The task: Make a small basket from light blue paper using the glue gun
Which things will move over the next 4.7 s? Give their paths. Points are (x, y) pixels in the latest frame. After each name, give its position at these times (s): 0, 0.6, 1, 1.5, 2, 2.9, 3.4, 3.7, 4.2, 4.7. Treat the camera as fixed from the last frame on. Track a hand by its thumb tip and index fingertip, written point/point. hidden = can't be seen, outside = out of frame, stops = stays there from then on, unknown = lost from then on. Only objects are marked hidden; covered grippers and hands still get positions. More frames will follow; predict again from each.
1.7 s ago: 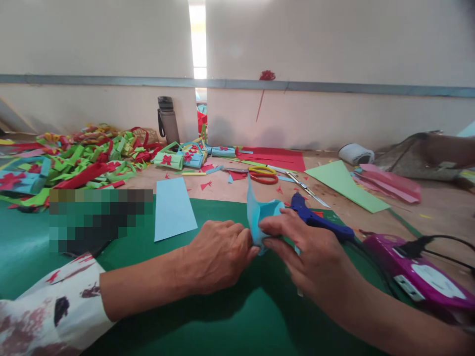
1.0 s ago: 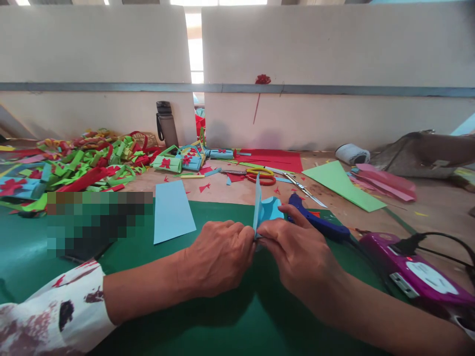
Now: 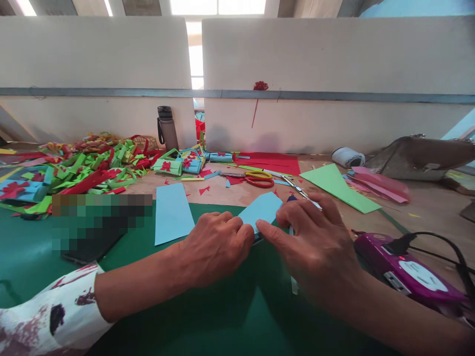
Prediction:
folded light blue paper basket: (260, 213) (254, 223) (251, 219) (249, 219) (250, 215) (249, 215) (249, 217) (250, 217) (249, 213) (247, 219)
left hand: (245, 235)/(239, 245) (246, 231)/(244, 236) (240, 224)/(246, 226) (238, 225)/(241, 234) (246, 228)/(252, 237) (245, 227)/(252, 232) (232, 231)/(241, 237) (231, 231)/(241, 237) (244, 227)/(248, 236) (240, 216)/(241, 225)
right hand: (277, 225)/(260, 228) (274, 224)/(261, 235) (274, 218)/(262, 228) (272, 225)/(259, 236) (261, 227)/(253, 235) (268, 226)/(258, 236) (271, 228)/(262, 237) (272, 230)/(262, 238) (268, 225)/(254, 231) (260, 229)/(255, 220)

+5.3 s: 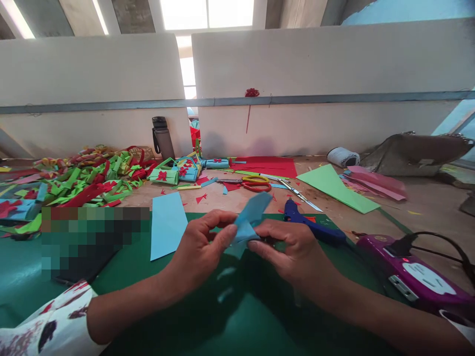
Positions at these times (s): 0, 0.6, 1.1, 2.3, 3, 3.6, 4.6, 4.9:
folded light blue paper basket: (247, 222) (249, 219) (249, 218) (254, 218) (256, 219) (256, 218) (258, 214) (258, 220)
left hand: (238, 232)/(242, 223) (239, 243)/(248, 218) (240, 244)/(247, 223) (235, 239)/(249, 235) (239, 240)/(247, 245) (244, 241)/(252, 243) (245, 240)/(248, 245) (243, 244)/(250, 251)
right hand: (249, 241)/(250, 249) (251, 242)/(254, 256) (247, 248)/(237, 256) (251, 241)/(251, 252) (251, 246)/(262, 253) (252, 246)/(264, 254) (268, 234)/(256, 245) (269, 238)/(263, 251)

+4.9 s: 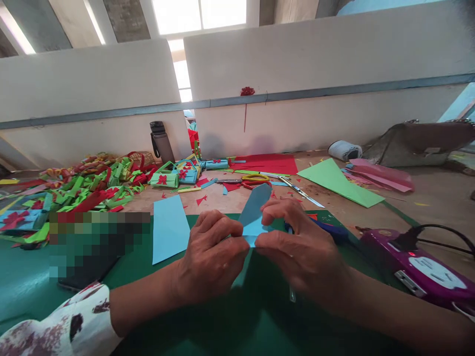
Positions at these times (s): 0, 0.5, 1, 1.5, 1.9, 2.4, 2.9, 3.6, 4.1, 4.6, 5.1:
folded light blue paper basket: (255, 220) (254, 224) (252, 223) (253, 224) (256, 229) (251, 227) (253, 230) (247, 225) (245, 213) (237, 222) (235, 234)
left hand: (240, 244)/(247, 252) (236, 244)/(240, 253) (239, 248)/(241, 251) (234, 245)/(240, 256) (236, 248)/(243, 261) (228, 246)/(237, 255) (234, 248)/(242, 260) (232, 237)/(236, 247) (232, 234)/(226, 228) (221, 230)/(237, 210) (213, 240)/(241, 244)
right hand: (266, 238)/(260, 251) (268, 240)/(262, 253) (269, 239)/(263, 251) (265, 241)/(261, 255) (267, 242)/(259, 257) (270, 243)/(265, 255) (268, 243)/(260, 260) (255, 241)/(255, 236) (254, 236)/(247, 241) (254, 240)/(253, 251) (252, 246)/(242, 259)

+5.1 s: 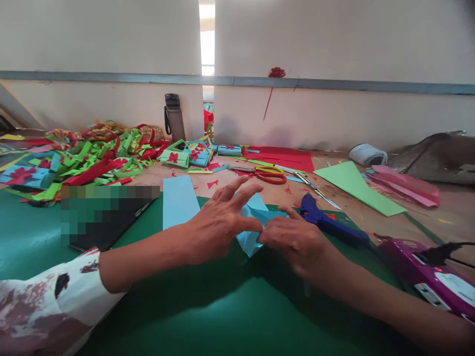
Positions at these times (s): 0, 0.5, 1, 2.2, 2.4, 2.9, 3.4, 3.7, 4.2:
folded light blue paper basket: (255, 222) (254, 224) (255, 229) (265, 222) (265, 221) (265, 223) (263, 224) stops
left hand: (230, 225)/(259, 233) (236, 245)/(245, 244) (234, 227)/(251, 233) (248, 243)/(245, 264) (247, 245)/(247, 265) (250, 241)/(244, 264) (247, 243)/(243, 260) (247, 243)/(243, 261) (247, 244)/(237, 263)
right hand: (272, 237)/(260, 249) (263, 236)/(257, 240) (259, 249)/(261, 257) (260, 255)/(255, 260) (264, 252)/(256, 262) (260, 260)/(255, 267) (263, 263)/(262, 265) (260, 263)/(267, 271) (262, 260)/(270, 270)

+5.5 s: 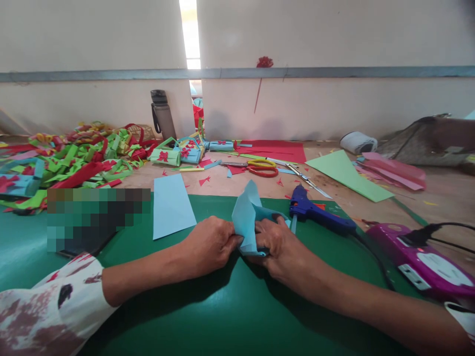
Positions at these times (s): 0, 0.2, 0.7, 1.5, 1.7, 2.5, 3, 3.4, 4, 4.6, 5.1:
folded light blue paper basket: (250, 219) (245, 216) (235, 215) (246, 222) (253, 218) (252, 218) (251, 218) (244, 221) (264, 204) (264, 207) (259, 209)
left hand: (236, 239)/(225, 253) (230, 236)/(220, 250) (218, 225)/(202, 239) (243, 234)/(245, 233) (239, 229)/(240, 234) (241, 239)/(239, 253) (249, 249)/(255, 252) (243, 243)/(246, 251) (255, 224)/(247, 230) (269, 231)/(242, 224) (270, 239)/(272, 243)
right hand: (251, 251)/(260, 266) (254, 251)/(250, 255) (280, 231)/(256, 218) (264, 225)/(255, 228) (274, 217)/(259, 214) (276, 214)/(267, 187) (277, 217)/(267, 188) (275, 218)/(265, 205) (292, 228)/(282, 225) (285, 229)/(283, 233) (279, 231)/(273, 229)

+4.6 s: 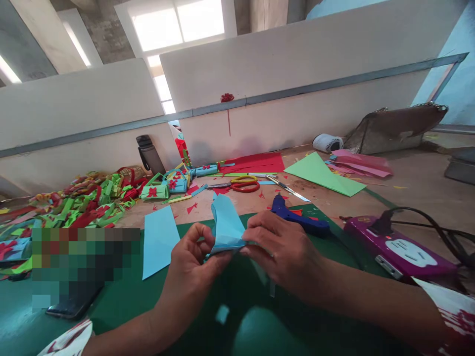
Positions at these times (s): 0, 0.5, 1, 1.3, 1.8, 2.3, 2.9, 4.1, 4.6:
left hand: (232, 248)/(210, 246) (236, 256)/(241, 260) (238, 253)/(240, 267) (238, 253)/(244, 265) (231, 252)/(239, 258) (225, 250)/(228, 253) (218, 247)/(228, 246) (221, 248)/(229, 261) (215, 251)/(221, 264)
right hand: (245, 244)/(247, 248) (242, 247)/(237, 246) (243, 249)/(237, 246) (250, 246)/(242, 250) (244, 249)/(244, 253) (254, 242)/(245, 253) (254, 241)/(243, 252) (248, 248)/(236, 255) (253, 246)/(243, 256)

